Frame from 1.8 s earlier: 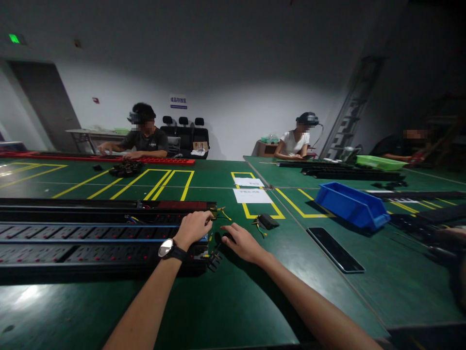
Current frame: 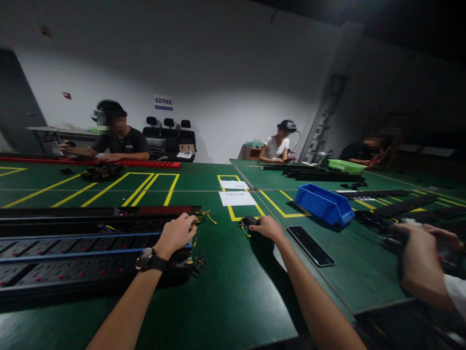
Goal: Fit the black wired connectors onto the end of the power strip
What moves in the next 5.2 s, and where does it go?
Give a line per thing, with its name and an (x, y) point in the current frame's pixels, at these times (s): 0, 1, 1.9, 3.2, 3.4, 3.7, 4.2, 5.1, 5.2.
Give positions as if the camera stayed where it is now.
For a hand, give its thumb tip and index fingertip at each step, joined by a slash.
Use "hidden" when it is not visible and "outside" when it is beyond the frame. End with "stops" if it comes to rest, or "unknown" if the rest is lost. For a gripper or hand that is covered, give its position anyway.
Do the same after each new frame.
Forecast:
black plastic end cap: (250, 221) hidden (250, 209) (202, 226) (202, 224) (203, 221) (199, 225) (201, 228) (198, 229)

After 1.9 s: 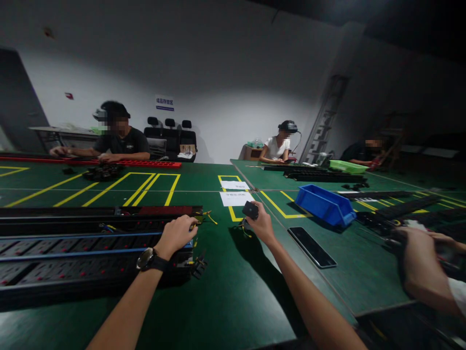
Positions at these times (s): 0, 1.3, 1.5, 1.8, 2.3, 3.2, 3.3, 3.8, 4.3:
black plastic end cap: (250, 210) (203, 226) (203, 225) (204, 221) (200, 226) (201, 228) (199, 229) hidden hidden
right hand: (249, 217)/(250, 203) (209, 236)/(202, 218) (206, 232)/(200, 216) (204, 226)/(202, 217) (203, 231)/(197, 219) (204, 236)/(197, 219) (207, 234)/(200, 220) (233, 217)/(230, 213) (258, 217)/(259, 219)

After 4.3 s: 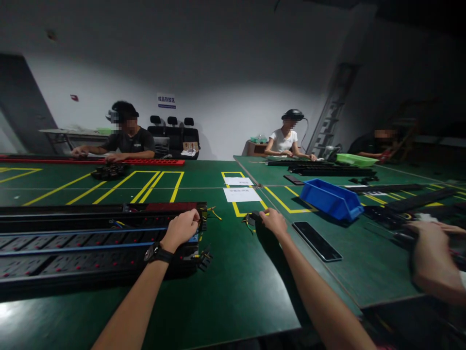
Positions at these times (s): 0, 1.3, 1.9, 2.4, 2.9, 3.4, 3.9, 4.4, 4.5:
left hand: (193, 222)/(198, 221) (193, 222)/(198, 221) (193, 223)/(198, 222) (207, 221)/(209, 221) (215, 230)/(214, 231) (198, 224)/(198, 225) (200, 225)/(201, 228) (206, 227)/(201, 228) (206, 229)/(202, 230)
right hand: (262, 213)/(263, 214) (247, 221)/(248, 222) (247, 221)/(245, 223) (225, 226)/(222, 227) (218, 230)/(217, 232) (224, 226)/(224, 228) stops

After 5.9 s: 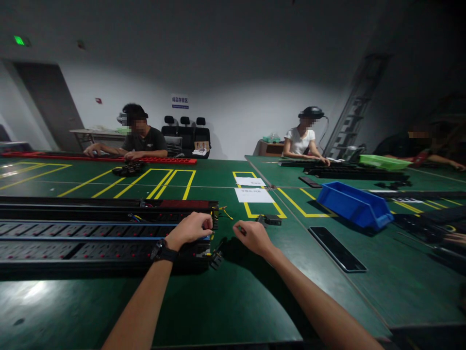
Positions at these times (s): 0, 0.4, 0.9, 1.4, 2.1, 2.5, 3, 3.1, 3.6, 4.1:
black connector with yellow-green wires: (262, 219) (262, 219) (262, 219) (262, 219) (262, 220) (236, 216) stops
black plastic end cap: (273, 221) (273, 221) (273, 221) (271, 217) (268, 212) (246, 219) (229, 235) (227, 237) (216, 236) hidden
right hand: (236, 229)/(236, 232) (236, 229)/(236, 232) (246, 220)/(245, 223) unknown

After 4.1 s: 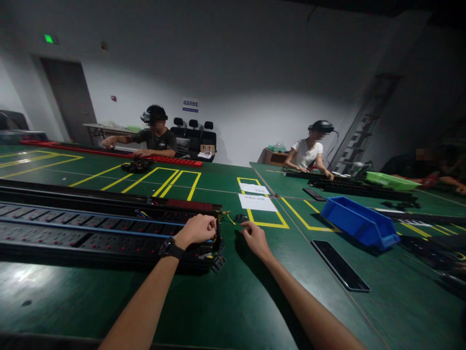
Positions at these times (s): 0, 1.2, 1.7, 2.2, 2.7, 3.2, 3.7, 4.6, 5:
black connector with yellow-green wires: (241, 219) (240, 217) (241, 219) (247, 219) (234, 212) (228, 213) (233, 211) (229, 214) (229, 213)
right hand: (245, 230)/(240, 227) (243, 215)/(243, 217) (250, 218)/(246, 215) (246, 216)/(252, 218) (237, 210)/(235, 215) (232, 208)/(231, 215) (238, 206)/(236, 213) (232, 209)/(230, 214) (227, 214)/(228, 213)

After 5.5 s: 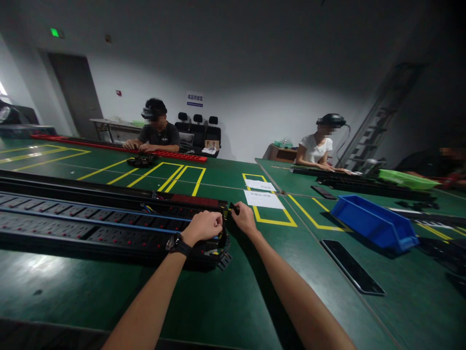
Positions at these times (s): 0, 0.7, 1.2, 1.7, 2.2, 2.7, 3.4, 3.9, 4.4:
black terminal connector with wires: (224, 261) (224, 261) (224, 255) (234, 255) (253, 230) stops
left hand: (218, 226)/(220, 227) (219, 226)/(220, 227) (223, 237)/(223, 238) (224, 249)/(226, 253) (226, 249)/(221, 252) (221, 246)/(219, 251) (219, 245)/(219, 249) (226, 255)/(216, 248) (219, 253)/(216, 256)
right hand: (234, 210)/(233, 209) (239, 233)/(233, 226) (232, 253)/(227, 248) (242, 250)/(239, 253) (261, 228)/(262, 231) (226, 252)/(223, 247) (227, 249)/(223, 250) (228, 248)/(224, 249) (235, 245)/(227, 238)

